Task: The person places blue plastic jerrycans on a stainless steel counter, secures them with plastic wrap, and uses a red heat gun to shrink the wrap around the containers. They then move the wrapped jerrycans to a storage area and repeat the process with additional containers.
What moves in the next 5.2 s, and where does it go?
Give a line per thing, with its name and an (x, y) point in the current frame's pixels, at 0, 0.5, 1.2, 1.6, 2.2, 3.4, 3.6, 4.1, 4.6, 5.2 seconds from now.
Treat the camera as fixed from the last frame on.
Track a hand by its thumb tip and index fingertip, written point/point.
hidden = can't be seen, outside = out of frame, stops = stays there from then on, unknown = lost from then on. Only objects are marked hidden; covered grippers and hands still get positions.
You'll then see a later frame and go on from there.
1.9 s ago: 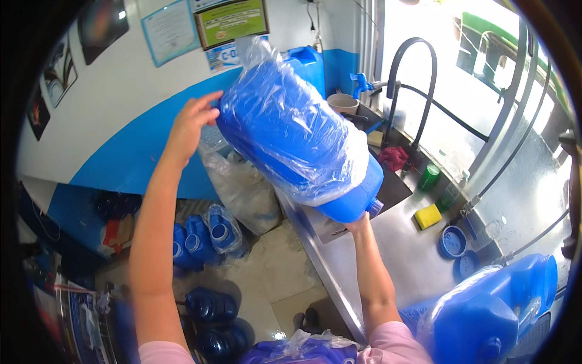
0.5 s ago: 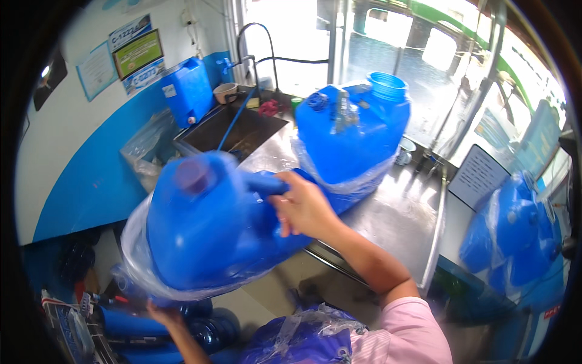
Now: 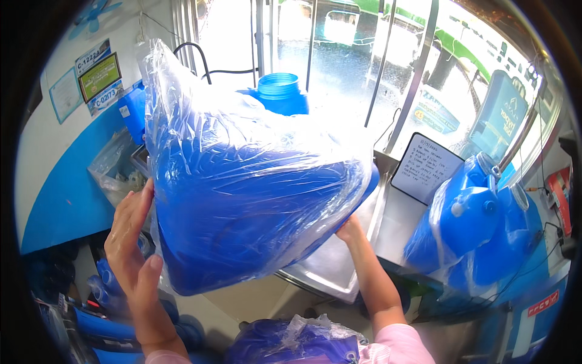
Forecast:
blue jerrycan with purple cap: (255, 196) (268, 192) (319, 190) (336, 193) (367, 185) stops
blue jerrycan with grey patch and taped handle: (273, 102) (273, 102) (273, 102) (273, 102) (273, 102) (252, 157) (252, 156) (251, 150) stops
left hand: (155, 255)/(141, 193) (228, 304)/(234, 299) (323, 250)/(278, 164) (339, 240)/(314, 170) (293, 188)/(284, 154) (176, 133)/(197, 109) (175, 131)/(200, 109) (178, 127)/(201, 104) (179, 125)/(202, 104) (174, 124)/(204, 106)
right hand: (339, 201)/(336, 207) (313, 133)/(312, 115) (363, 156)/(363, 148) (358, 143)/(357, 135) (432, 155)/(434, 141) (329, 140)/(330, 131) (329, 139)/(330, 130) (323, 141)/(326, 133) (319, 146)/(323, 137) (317, 146)/(321, 138)

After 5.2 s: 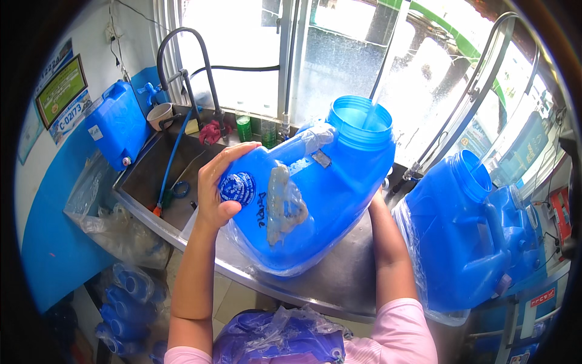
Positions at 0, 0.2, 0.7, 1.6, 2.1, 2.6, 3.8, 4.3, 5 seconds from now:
blue jerrycan with grey patch and taped handle: (305, 191) (305, 192) (305, 190) (304, 190) (309, 190) (157, 192) (114, 122) (168, 110) (204, 135)
left hand: (234, 214)/(252, 145) (234, 215)/(251, 145) (232, 211)/(253, 145) (230, 216)/(250, 144) (222, 217)/(218, 167) (190, 272)/(194, 269) (58, 118)/(58, 97) (142, 77)/(149, 44) (104, 208)/(110, 196)
right hand: (361, 170)/(364, 159) (360, 170)/(363, 160) (360, 171)/(363, 161) (359, 170)/(364, 161) (393, 154)/(402, 145) (134, 210)/(129, 152) (185, 154)/(173, 159) (232, 162)/(216, 159) (287, 117)/(302, 110)

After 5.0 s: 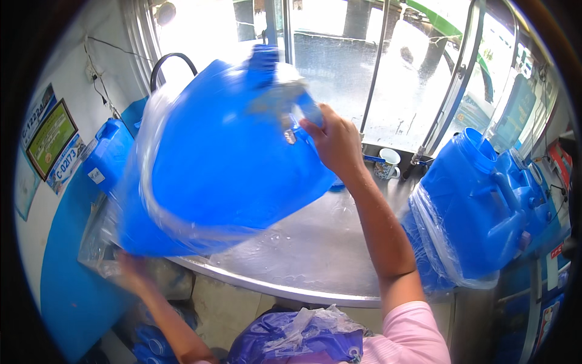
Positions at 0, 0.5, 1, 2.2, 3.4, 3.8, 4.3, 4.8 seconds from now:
blue jerrycan with grey patch and taped handle: (223, 159) (316, 198) (320, 196) (355, 204) (343, 214) stops
left hand: (125, 252)/(128, 239) (228, 253)/(211, 218) (279, 241)/(247, 179) (291, 256)/(297, 252) (437, 330)/(441, 320) (405, 348)/(398, 340) outside unknown
right hand: (302, 127)/(314, 118) (332, 158)/(326, 130) (370, 158)/(367, 150) (369, 273)/(402, 210) (483, 251)/(517, 212) (448, 340)/(441, 345) outside outside

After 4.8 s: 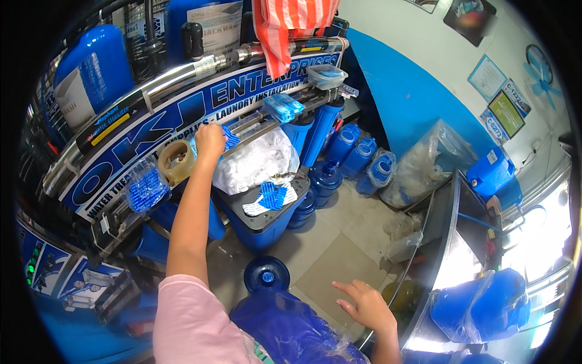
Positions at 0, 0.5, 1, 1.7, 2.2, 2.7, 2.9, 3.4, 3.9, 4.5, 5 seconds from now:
blue printed cap seal: (223, 138) (240, 118) (435, 309) outside stops
blue printed cap seal: hidden hidden hidden hidden hidden hidden hidden hidden hidden (223, 134) (219, 111)
left hand: (224, 139)/(221, 135) (249, 119)/(248, 120) (434, 304)/(432, 307) outside outside outside/(503, 353) (458, 325)/(474, 316) (231, 144)/(230, 140) (223, 141)/(221, 140) (225, 138)/(222, 138) (224, 110)/(221, 108)
right hand: (339, 303)/(336, 284) (335, 282)/(335, 261) (431, 308)/(435, 311) outside outside outside (451, 355)/(462, 344) (323, 287)/(316, 275) (308, 274)/(302, 264) (310, 278)/(304, 268) (308, 271)/(306, 259)

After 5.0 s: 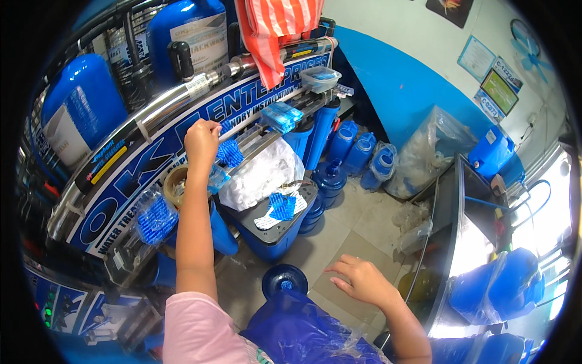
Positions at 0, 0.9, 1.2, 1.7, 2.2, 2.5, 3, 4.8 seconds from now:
blue printed cap seal: (218, 130) (446, 361) outside hidden hidden hidden hidden hidden
blue printed cap seal: hidden (441, 357) outside outside hidden hidden hidden hidden
left hand: (223, 128)/(220, 127) (435, 360)/(441, 356) outside unknown
right hand: (331, 280)/(327, 268) (447, 360)/(447, 361) outside unknown

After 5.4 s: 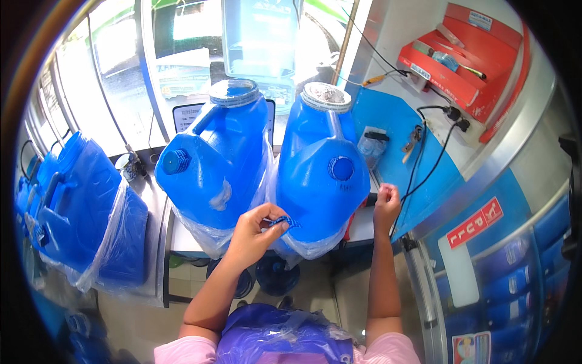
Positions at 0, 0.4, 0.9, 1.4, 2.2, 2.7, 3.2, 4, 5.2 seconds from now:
blue printed cap seal: (280, 222) (262, 237) (123, 328) hidden hidden hidden hidden hidden hidden
red heat gun: (362, 205) (368, 204) (298, 243) (101, 318) (114, 361) (261, 325) (283, 199) (155, 215) (163, 164)
left hand: (286, 225)/(286, 219) (262, 240)/(258, 230) (126, 331)/(119, 332) unknown
right hand: (374, 191)/(376, 191) (352, 210)/(351, 209) (284, 252)/(291, 232) outside outside/(129, 349) outside/(287, 292) (362, 242)/(314, 210) (195, 300)/(256, 211) (274, 261)/(326, 171)

